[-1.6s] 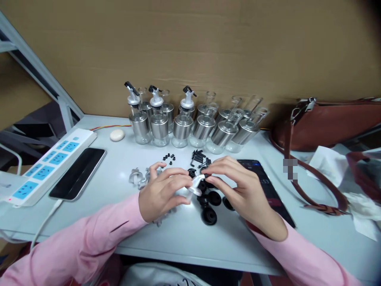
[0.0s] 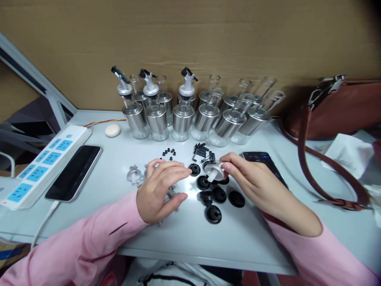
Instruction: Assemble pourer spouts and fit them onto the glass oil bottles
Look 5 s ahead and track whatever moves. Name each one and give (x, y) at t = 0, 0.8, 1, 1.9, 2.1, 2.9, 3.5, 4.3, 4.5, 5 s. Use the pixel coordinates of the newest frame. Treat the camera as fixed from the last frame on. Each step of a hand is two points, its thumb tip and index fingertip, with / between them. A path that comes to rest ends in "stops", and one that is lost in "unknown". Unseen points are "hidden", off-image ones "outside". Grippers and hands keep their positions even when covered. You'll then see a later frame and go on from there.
silver pourer spout body: (214, 171) (232, 157) (216, 185) (210, 166) (210, 169) (210, 172) (198, 177) (201, 187) (201, 195) (192, 178)
black ribbed stopper: (203, 183) (203, 183) (194, 182) (190, 184) (190, 184) (187, 178) (191, 183) (193, 187) (192, 185) (187, 160)
left hand: (185, 193)/(192, 176) (186, 192)/(191, 178) (187, 187)/(192, 176) (184, 185)/(188, 180) (184, 185)/(188, 180) (185, 184)/(182, 179) (188, 189)/(182, 187) (188, 209)/(183, 206) (189, 217)/(185, 221) (189, 214)/(181, 212)
right hand: (223, 165)/(221, 171) (238, 152)/(231, 159) (220, 170)/(210, 176) (220, 160)/(221, 171) (218, 162)/(223, 175) (217, 166)/(209, 164) (210, 175)/(209, 177) (211, 186)/(210, 187) (212, 190)/(209, 187) (202, 180)/(191, 161)

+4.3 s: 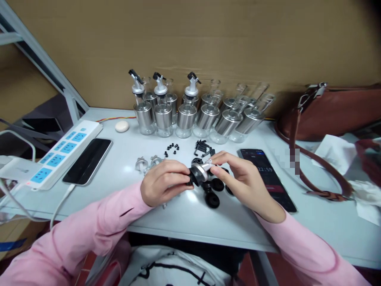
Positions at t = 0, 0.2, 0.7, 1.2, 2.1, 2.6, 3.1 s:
silver pourer spout body: (203, 168) (204, 172) (197, 157) (195, 157) (190, 161) (196, 160) (195, 161)
black ribbed stopper: (195, 175) (196, 179) (191, 163) (186, 163) (191, 169) (195, 166) (194, 166)
left hand: (192, 185)/(189, 181) (193, 189)/(190, 188) (194, 184)/(188, 179) (193, 177)/(183, 172) (196, 169)/(188, 158) (188, 173)/(195, 156) (188, 171)/(195, 155)
right hand: (211, 169)/(210, 171) (213, 170)/(210, 169) (205, 161)/(195, 147) (208, 153)/(201, 144) (198, 179)/(189, 163) (200, 174)/(198, 159) (200, 174)/(193, 157)

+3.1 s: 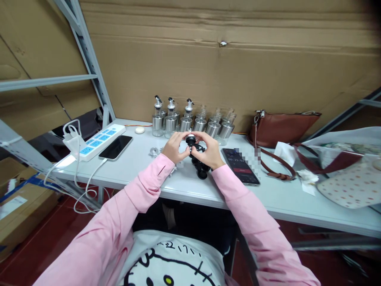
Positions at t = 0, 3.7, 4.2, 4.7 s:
silver pourer spout body: (191, 138) (207, 131) (208, 131) (203, 127)
black ribbed stopper: (190, 141) (205, 138) (205, 139) (200, 135)
right hand: (194, 147)/(190, 134) (203, 139)/(211, 134) (203, 139)/(210, 135) (198, 135)/(206, 132)

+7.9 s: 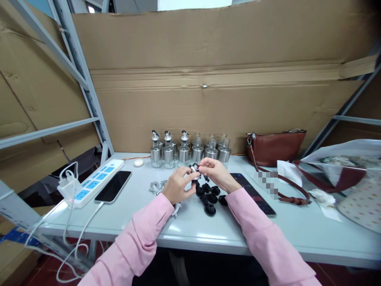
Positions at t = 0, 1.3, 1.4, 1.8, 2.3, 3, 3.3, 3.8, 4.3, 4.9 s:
left hand: (193, 183)/(200, 176) (197, 180)/(195, 165) (197, 180)/(194, 164) (198, 183)/(195, 162) (198, 183)/(195, 163) (192, 179)/(193, 163) (196, 179)/(193, 164) (196, 179)/(192, 162) (197, 181)/(194, 162) (197, 181)/(195, 165)

